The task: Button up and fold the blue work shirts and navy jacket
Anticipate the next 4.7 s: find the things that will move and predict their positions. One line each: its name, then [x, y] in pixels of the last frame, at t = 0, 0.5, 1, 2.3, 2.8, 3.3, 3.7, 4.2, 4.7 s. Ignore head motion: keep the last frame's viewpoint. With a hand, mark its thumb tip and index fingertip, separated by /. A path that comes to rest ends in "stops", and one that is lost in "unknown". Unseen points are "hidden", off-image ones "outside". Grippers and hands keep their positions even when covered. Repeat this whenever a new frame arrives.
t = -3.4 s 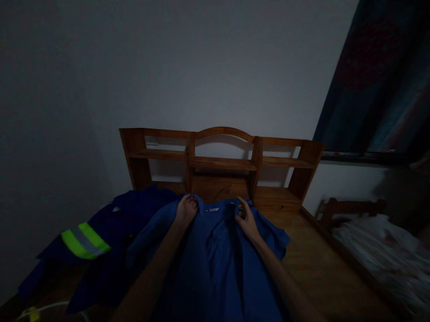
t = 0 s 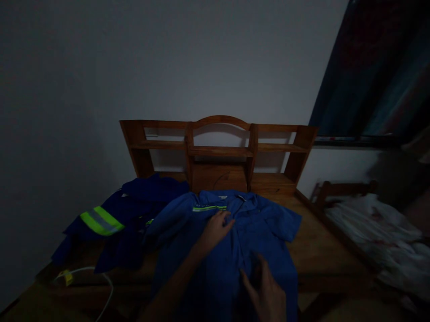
blue short-sleeved work shirt: [227, 250] [233, 244] [223, 240] stops
left hand: [234, 223]/[233, 217] [234, 198]/[234, 201] [223, 204]/[222, 196] [219, 203]/[220, 202] [218, 202]/[219, 201] [218, 202]/[221, 201] [220, 200]/[222, 200] [222, 198]/[223, 201] [222, 201]/[222, 202]
right hand: [246, 276]/[251, 262] [264, 283]/[255, 264] [250, 281]/[243, 275] [227, 205]/[223, 202] [226, 200]/[222, 198] [225, 200]/[221, 199] [226, 200]/[224, 199] stops

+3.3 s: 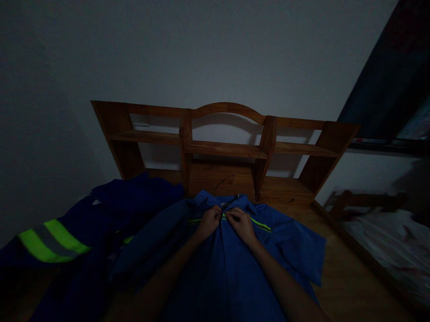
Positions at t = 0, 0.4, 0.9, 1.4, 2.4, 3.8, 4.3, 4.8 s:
blue short-sleeved work shirt: [223, 267] [224, 267] [224, 267] [224, 268] [224, 270] [223, 274] [229, 249] [228, 259]
left hand: [219, 215]/[223, 214] [221, 214]/[225, 213] [225, 211]/[225, 215] [224, 215]/[224, 215] [229, 216]/[224, 212] [142, 202]/[143, 197] [155, 175]/[160, 168] [168, 180]/[176, 173]

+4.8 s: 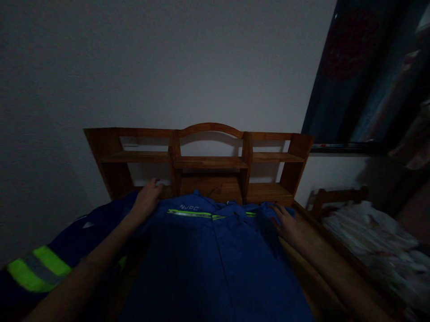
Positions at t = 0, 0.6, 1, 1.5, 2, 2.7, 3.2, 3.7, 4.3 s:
left hand: [159, 195]/[167, 188] [212, 230]/[214, 232] [214, 236]/[216, 233] [216, 232]/[215, 232] unknown
right hand: [274, 218]/[269, 206] [231, 237]/[224, 240] [228, 240]/[221, 241] [223, 231]/[219, 231] stops

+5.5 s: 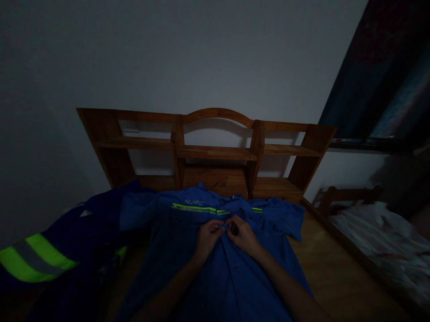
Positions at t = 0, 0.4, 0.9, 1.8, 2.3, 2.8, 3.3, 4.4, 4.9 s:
blue short-sleeved work shirt: [224, 259] [224, 259] [224, 260] [224, 266] [227, 267] [226, 275] stops
left hand: [224, 228]/[224, 224] [223, 230]/[223, 222] [221, 228]/[222, 222] [168, 243]/[158, 236] [156, 239]/[155, 231] [221, 280]/[227, 273] [226, 278]/[231, 276] [227, 277]/[228, 277] [227, 277]/[226, 275]
right hand: [230, 231]/[227, 226] [230, 230]/[227, 226] [229, 231]/[226, 228] [289, 255]/[288, 254] [289, 222]/[288, 219] [240, 293]/[239, 275] [241, 283]/[234, 280] [236, 282]/[233, 272] [237, 282]/[233, 272]

